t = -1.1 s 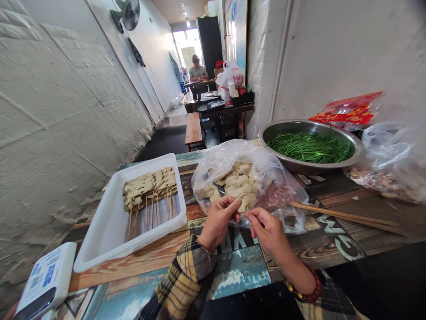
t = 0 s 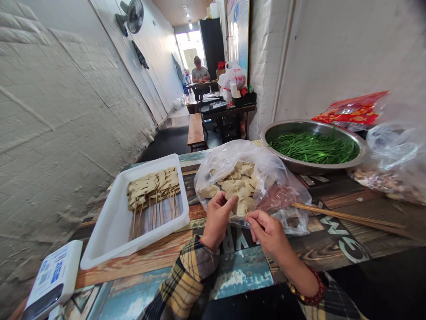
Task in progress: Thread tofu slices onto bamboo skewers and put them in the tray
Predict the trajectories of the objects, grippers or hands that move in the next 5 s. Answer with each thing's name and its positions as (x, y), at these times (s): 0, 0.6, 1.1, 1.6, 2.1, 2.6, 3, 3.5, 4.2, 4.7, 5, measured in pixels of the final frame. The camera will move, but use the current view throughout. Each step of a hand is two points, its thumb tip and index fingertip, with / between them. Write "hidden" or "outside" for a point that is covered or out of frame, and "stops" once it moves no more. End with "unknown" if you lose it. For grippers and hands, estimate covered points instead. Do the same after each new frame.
bamboo skewer with tofu slices: (242, 205) (240, 204) (240, 205) (255, 195) (266, 188) (263, 189) (262, 190) (246, 202) (248, 217) stops
oval tofu slice: (208, 192) (208, 192) (208, 192) (208, 192) (208, 192) (208, 192) (216, 192) (222, 196) (220, 194) stops
left hand: (238, 197)/(236, 198) (230, 192)/(233, 196) (235, 195)/(233, 194) (219, 188)/(220, 188) (214, 190)/(215, 188) (208, 196)/(210, 187) (206, 195)/(210, 191) (219, 189)/(220, 189) (222, 193)/(220, 188) stops
right hand: (248, 217)/(246, 225) (247, 218)/(246, 226) (247, 218)/(247, 225) (261, 211)/(258, 216) (274, 209)/(267, 208) (272, 210)/(265, 210) (272, 210)/(265, 211) (260, 219)/(255, 224) (264, 233)/(260, 240) (262, 234)/(258, 240) (262, 234)/(257, 239)

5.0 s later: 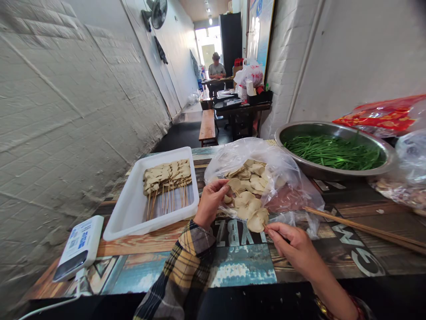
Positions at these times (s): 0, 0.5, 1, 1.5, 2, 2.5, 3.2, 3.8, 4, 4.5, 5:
left hand: (231, 186)/(231, 182) (233, 187)/(232, 185) (235, 188)/(233, 186) (233, 187)/(232, 186) (236, 189)/(233, 185) (232, 187)/(230, 192) (232, 187)/(230, 194) (233, 188)/(234, 190) (232, 188)/(234, 188) (233, 188)/(233, 189) (233, 189)/(233, 192)

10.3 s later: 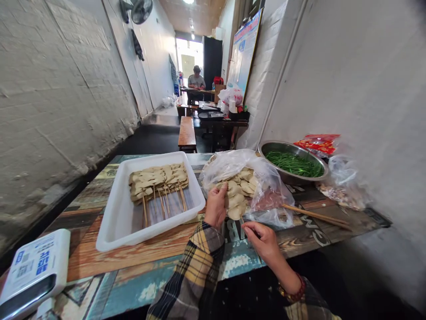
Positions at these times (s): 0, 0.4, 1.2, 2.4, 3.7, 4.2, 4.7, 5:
bamboo skewer with tofu slices: (236, 205) (236, 208) (243, 202) (247, 200) (158, 175) (159, 180) (164, 180) hidden
oval tofu slice: (232, 188) (234, 191) (238, 186) (242, 183) (146, 164) hidden hidden hidden
left hand: (230, 184)/(229, 186) (231, 185)/(229, 188) (242, 190)/(239, 191) (245, 190)/(244, 189) unknown
right hand: (246, 227)/(241, 229) (245, 229)/(241, 230) (250, 223)/(245, 226) (252, 221)/(246, 224) (176, 184)/(176, 190) (168, 192)/(170, 192) (224, 187)/(221, 184) (277, 198)/(272, 196)

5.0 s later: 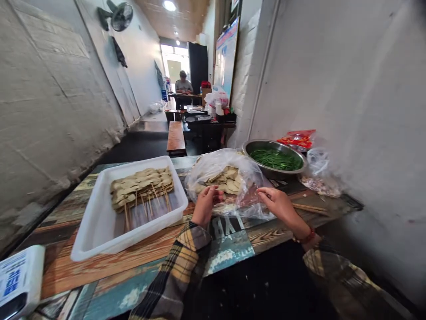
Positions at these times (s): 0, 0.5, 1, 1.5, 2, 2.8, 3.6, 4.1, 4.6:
bare bamboo skewer: hidden hidden hidden hidden hidden (296, 208) (248, 205) (251, 204) (252, 203)
left hand: (217, 185)/(218, 188) (227, 189)/(225, 191) (255, 204)/(255, 205) (259, 212)/(257, 214) (254, 214)/(252, 213) (205, 213)/(203, 222) (220, 193)/(220, 191) (213, 180)/(211, 176) (217, 190)/(217, 187)
right hand: (259, 194)/(255, 192) (279, 202)/(274, 197) (268, 208)/(264, 209) (267, 211)/(265, 215) (265, 212)/(264, 215) (280, 200)/(272, 193) (246, 198)/(239, 198) stops

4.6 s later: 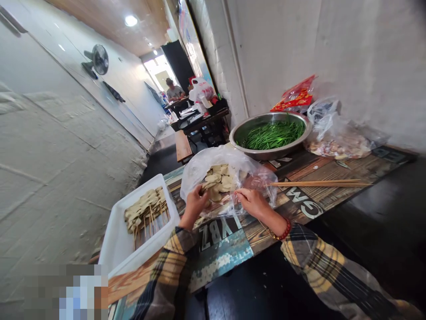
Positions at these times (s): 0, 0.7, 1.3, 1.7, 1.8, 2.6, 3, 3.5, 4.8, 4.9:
bare bamboo skewer: (246, 199) (244, 203) (245, 207) (242, 222) (242, 228) (243, 239) (244, 241) (244, 239) stops
left hand: (208, 195)/(209, 191) (217, 207)/(218, 203) (201, 198)/(206, 202) (202, 199)/(207, 199) (203, 200)/(209, 200) (201, 202)/(203, 198) (202, 203)/(203, 198) stops
right hand: (238, 194)/(233, 195) (235, 200)/(231, 201) (237, 201)/(233, 201) (231, 212)/(226, 211) (228, 216)/(223, 212) (230, 224)/(222, 215) stops

